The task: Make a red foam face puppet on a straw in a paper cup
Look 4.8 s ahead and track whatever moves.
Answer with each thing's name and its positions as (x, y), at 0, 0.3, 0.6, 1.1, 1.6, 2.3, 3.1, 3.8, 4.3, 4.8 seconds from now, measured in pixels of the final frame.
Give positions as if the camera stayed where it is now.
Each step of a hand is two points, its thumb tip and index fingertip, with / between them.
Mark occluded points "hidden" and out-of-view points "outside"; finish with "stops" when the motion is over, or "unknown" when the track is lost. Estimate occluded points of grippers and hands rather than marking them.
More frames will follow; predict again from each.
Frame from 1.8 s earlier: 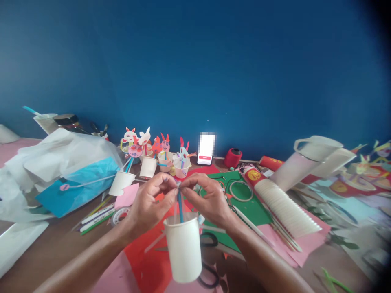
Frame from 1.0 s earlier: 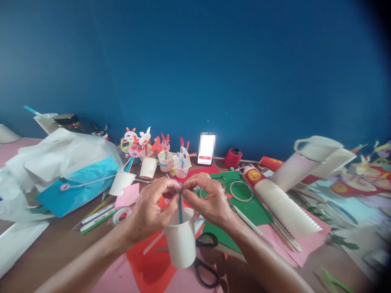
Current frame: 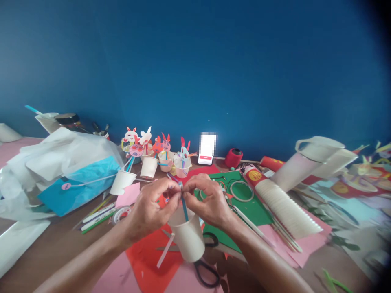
white paper cup with straws attached: (188, 234) (186, 235) (179, 239) (180, 239) (178, 239) (181, 235) (180, 233) (180, 236) (172, 239) (170, 233)
left hand: (177, 194)/(179, 196) (177, 192)/(177, 190) (177, 192)/(177, 185) (177, 194)/(179, 187) (178, 194)/(181, 188) (178, 193)/(180, 194) (176, 194)/(176, 199) (175, 193)/(175, 198) (176, 194)/(176, 195) (176, 194)/(178, 196)
right hand: (188, 194)/(184, 198) (187, 192)/(184, 195) (185, 189)/(182, 189) (185, 190)/(182, 188) (187, 190)/(183, 191) (189, 193)/(185, 195) (187, 195)/(184, 199) stops

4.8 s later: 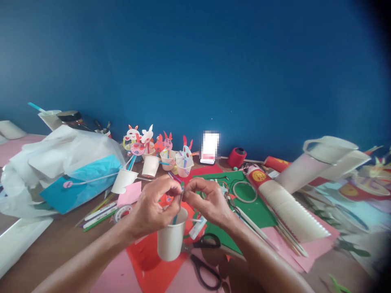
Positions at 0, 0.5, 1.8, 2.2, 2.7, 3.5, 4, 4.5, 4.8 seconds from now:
white paper cup with straws attached: (171, 235) (171, 233) (178, 231) (178, 230) (176, 230) (176, 231) (180, 230) (184, 229) (183, 227)
left hand: (177, 195)/(179, 197) (176, 196)/(178, 197) (178, 192)/(182, 186) (177, 192)/(183, 186) (178, 193)/(183, 187) (178, 196)/(184, 188) stops

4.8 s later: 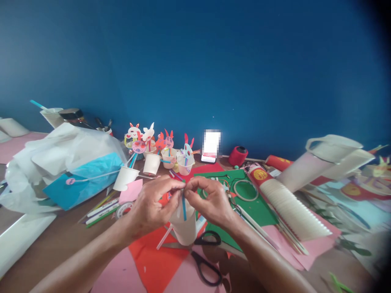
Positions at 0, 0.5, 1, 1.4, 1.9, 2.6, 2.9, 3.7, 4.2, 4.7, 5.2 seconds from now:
white paper cup with straws attached: (185, 224) (182, 223) (181, 224) (181, 225) (183, 227) (188, 231) (188, 231) (188, 231) (191, 228) (190, 230) (188, 227)

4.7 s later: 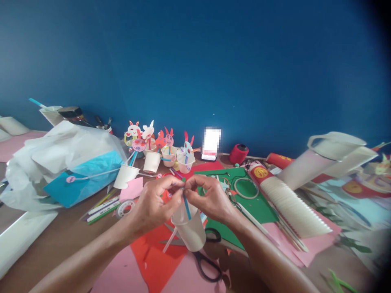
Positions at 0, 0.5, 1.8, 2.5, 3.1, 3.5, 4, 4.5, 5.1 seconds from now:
white paper cup with straws attached: (190, 227) (188, 224) (185, 244) (190, 229) (178, 235) (175, 235) (179, 236) (181, 236) (184, 232)
white tape backing strip: hidden hidden (185, 189) (185, 183) (186, 181) stops
left hand: (180, 190)/(185, 188) (178, 189)/(182, 189) (179, 189)/(181, 188) (179, 186)/(183, 178) (176, 180)/(186, 174) (173, 180)/(184, 174) (180, 182)/(187, 172) (178, 181)/(185, 174) (181, 183)/(186, 175)
right hand: (189, 192)/(187, 197) (188, 193)/(186, 198) (190, 191)/(189, 192) (187, 185)/(188, 188) (191, 181)/(192, 184) stops

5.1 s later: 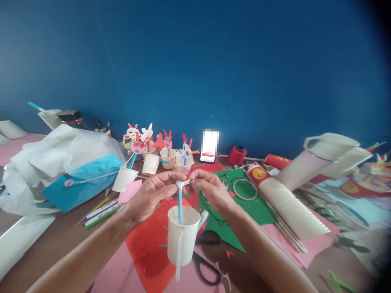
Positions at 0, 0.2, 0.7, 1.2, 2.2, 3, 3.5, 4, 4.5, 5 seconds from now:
white paper cup with straws attached: (182, 234) (181, 236) (171, 232) (179, 220) (173, 218) (171, 214) (165, 215) (163, 216) (167, 219) (163, 213)
right hand: (191, 181)/(191, 185) (191, 181)/(191, 183) (184, 189)/(181, 182) (189, 182)/(188, 181) (190, 178)/(190, 182) (187, 181)/(187, 183) (186, 180)/(183, 183) (186, 181)/(185, 183) (186, 182)/(186, 185) (196, 173)/(192, 173)

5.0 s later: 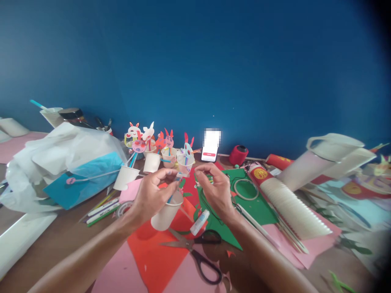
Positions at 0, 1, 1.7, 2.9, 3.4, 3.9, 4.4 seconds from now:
white paper cup with straws attached: (166, 212) (163, 212) (161, 215) (164, 239) (162, 228) (165, 225) (162, 229)
white tape backing strip: (184, 177) (183, 176) (183, 174) (190, 186) (192, 188) (197, 179) (196, 189)
left hand: (180, 183)/(181, 175) (180, 182)/(181, 176) (177, 179)/(178, 174) (187, 203)/(192, 197) (192, 201)/(189, 198) (187, 199)/(188, 197) (190, 219)/(187, 227)
right hand: (198, 173)/(195, 172) (187, 181)/(186, 184) (196, 172)/(192, 175) (194, 177)/(190, 178) (195, 181)/(191, 183) (206, 166)/(205, 168) (203, 172)/(201, 176)

